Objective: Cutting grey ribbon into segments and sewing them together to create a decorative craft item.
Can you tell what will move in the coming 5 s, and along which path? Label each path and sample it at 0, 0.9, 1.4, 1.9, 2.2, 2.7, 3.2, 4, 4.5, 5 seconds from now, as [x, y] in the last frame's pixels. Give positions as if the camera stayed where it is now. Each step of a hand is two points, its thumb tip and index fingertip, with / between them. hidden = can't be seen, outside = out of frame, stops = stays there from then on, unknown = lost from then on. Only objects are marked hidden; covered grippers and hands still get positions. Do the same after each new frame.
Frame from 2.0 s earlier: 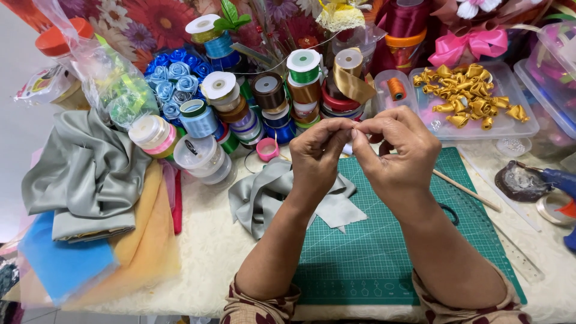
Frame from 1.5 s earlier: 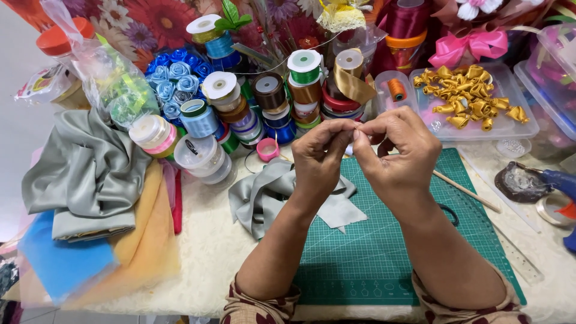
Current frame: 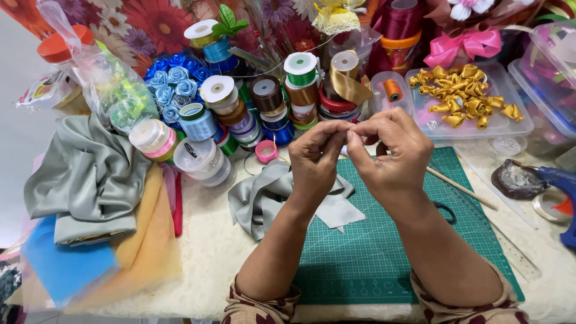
silver needle threader: [432, 124] [432, 124] [432, 124] [432, 124] [432, 124] [432, 124] [434, 123] [436, 94] [375, 115] [425, 85]
thin sewing needle: hidden hidden hidden hidden hidden [369, 132] [375, 137] [359, 118] [370, 121] hidden
left hand: [348, 127]/[353, 124] [345, 127]/[348, 123] [355, 131]/[354, 126] [367, 142]/[365, 140] [364, 140]/[364, 137] [362, 140]/[363, 136] [369, 143]/[370, 139] [349, 133]/[353, 129] [362, 123]/[365, 121] [365, 111]/[366, 106]
right hand: [353, 127]/[352, 132] [351, 124]/[351, 126] [358, 116]/[358, 116] [357, 120]/[356, 122] [360, 118]/[359, 119] [449, 114]/[447, 110] [429, 129]/[431, 116] [449, 84]/[461, 83] [397, 108]/[406, 109] [409, 95]/[431, 97]

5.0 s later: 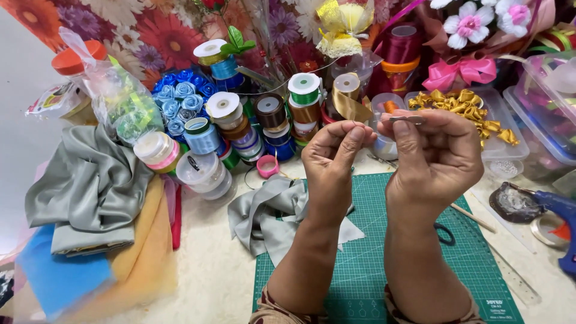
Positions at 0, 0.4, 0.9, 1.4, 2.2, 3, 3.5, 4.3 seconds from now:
silver needle threader: [406, 119] [398, 159] [376, 167] [383, 165] [351, 160] [345, 161] [331, 153] [357, 157]
left hand: [361, 132]/[361, 127] [367, 140]/[368, 137] [365, 142]/[366, 139] [368, 139]/[368, 137] [352, 131]/[354, 132] [352, 132]/[353, 133] [361, 141]/[362, 137] [364, 141]/[364, 136]
right hand: [401, 119]/[422, 122] [396, 139]/[417, 144] [396, 139]/[413, 146] [392, 136]/[408, 143] [358, 134]/[373, 136] [358, 134]/[375, 136] [383, 133]/[393, 135] [380, 134]/[390, 136]

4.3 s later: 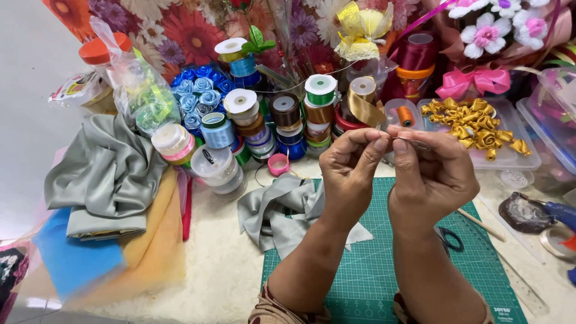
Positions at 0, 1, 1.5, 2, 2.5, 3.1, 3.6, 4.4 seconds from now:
silver needle threader: [412, 142] [412, 149] [417, 149] [414, 148] [413, 147] [403, 133] [400, 133] [387, 134]

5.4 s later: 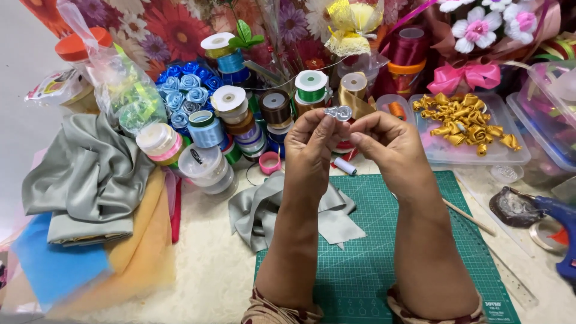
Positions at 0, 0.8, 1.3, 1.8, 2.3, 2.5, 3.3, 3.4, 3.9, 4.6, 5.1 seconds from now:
silver needle threader: [341, 112] [370, 154] [346, 142] [357, 137] [363, 140] [363, 139] [368, 139] [368, 138] [368, 140] [367, 137] hidden
left hand: [328, 117]/[330, 117] [360, 149]/[361, 145] [336, 138]/[338, 136] [348, 137]/[349, 133] [357, 139]/[356, 135] [354, 140]/[356, 139] [356, 141]/[358, 138] [357, 141]/[359, 137] [360, 143]/[362, 137] [367, 144]/[368, 136] [370, 147]/[371, 139]
right hand: [348, 132]/[347, 126] [365, 127]/[365, 120] [362, 142]/[359, 132] [379, 121]/[378, 125] [382, 119]/[380, 126] [381, 121]/[382, 124] [386, 123]/[387, 125] [386, 124]/[386, 126] [371, 133]/[374, 137] [373, 135]/[373, 135] [372, 133]/[371, 131]

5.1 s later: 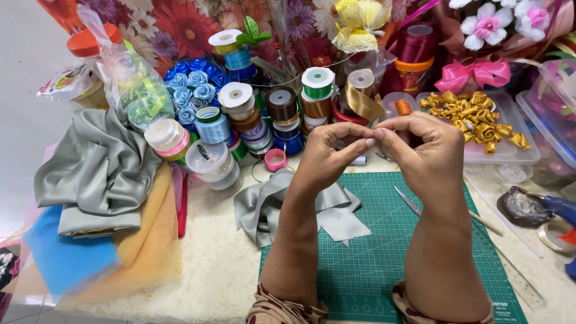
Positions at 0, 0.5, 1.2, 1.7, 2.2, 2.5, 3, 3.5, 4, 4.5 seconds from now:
silver needle threader: hidden hidden hidden [374, 125] [364, 128] [356, 120] [356, 117] [368, 123] [373, 127] [376, 136]
left hand: [376, 143]/[378, 136] [378, 143]/[380, 136] [377, 139]/[378, 133] [372, 134]/[374, 135] [354, 117]/[356, 119] [345, 111]/[349, 112] [346, 109]/[351, 110] [347, 109]/[351, 110] [342, 108]/[343, 99] [336, 110]/[328, 97]
right hand: [378, 129]/[377, 127] [374, 131]/[373, 131] [381, 132]/[378, 133] [379, 130]/[377, 127] [382, 122]/[384, 116] [359, 137]/[363, 132] [362, 119]/[364, 125] [366, 123]/[371, 131] [371, 128]/[378, 137] [376, 137]/[383, 143]

